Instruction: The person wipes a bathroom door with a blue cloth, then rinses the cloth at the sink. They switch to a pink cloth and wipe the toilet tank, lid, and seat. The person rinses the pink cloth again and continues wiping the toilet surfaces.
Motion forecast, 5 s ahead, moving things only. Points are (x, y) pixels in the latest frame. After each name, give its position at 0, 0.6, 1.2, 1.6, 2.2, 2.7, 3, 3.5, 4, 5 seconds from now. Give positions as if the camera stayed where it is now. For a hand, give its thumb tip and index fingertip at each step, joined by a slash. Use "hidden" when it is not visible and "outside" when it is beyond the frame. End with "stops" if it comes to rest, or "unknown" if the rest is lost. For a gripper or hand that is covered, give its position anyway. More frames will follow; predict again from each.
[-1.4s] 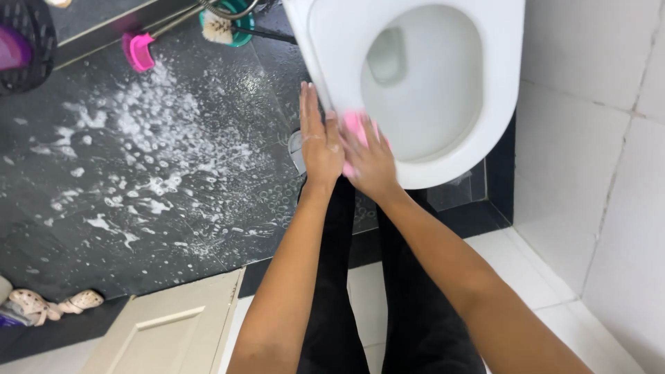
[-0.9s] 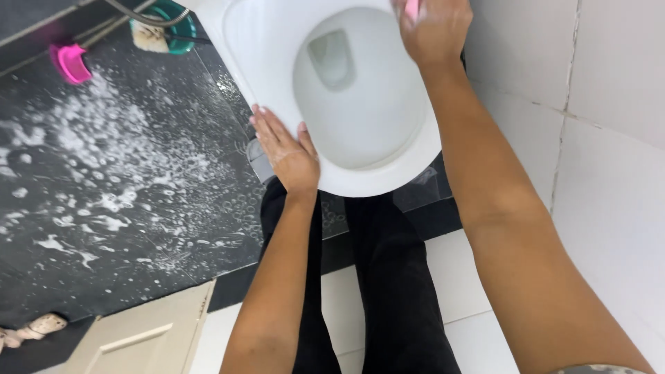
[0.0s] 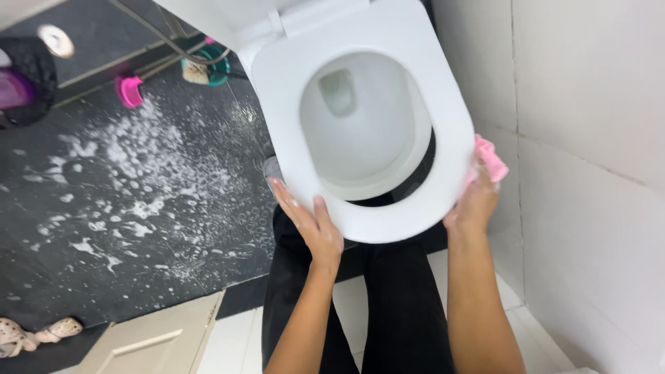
pink cloth: (487, 162) outside outside outside outside (269, 42) (350, 13) outside (387, 10) hidden
white toilet seat: (364, 123) outside outside outside outside outside outside outside outside hidden
left hand: (318, 197)/(281, 179) outside outside outside outside outside outside outside (216, 83)/(178, 49) (289, 161)/(272, 147)
right hand: (482, 150)/(471, 139) outside outside outside (169, 7)/outside (252, 69)/(268, 42) (348, 12)/(351, 12) outside (367, 15)/(369, 14) unknown

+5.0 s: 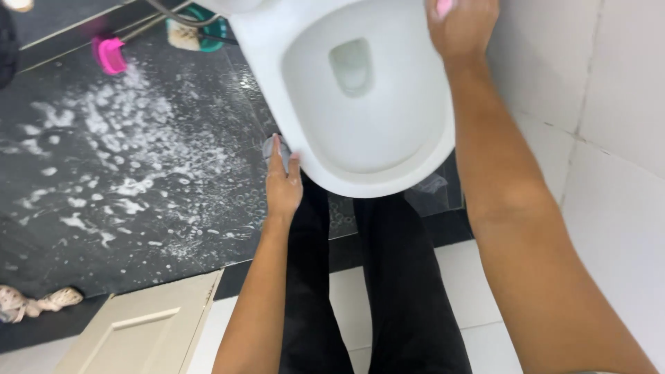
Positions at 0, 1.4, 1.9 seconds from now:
pink cloth: hidden (251, 77) (424, 151)
left hand: (293, 150)/(273, 132) (210, 178)/(216, 163) (254, 177)/(256, 163)

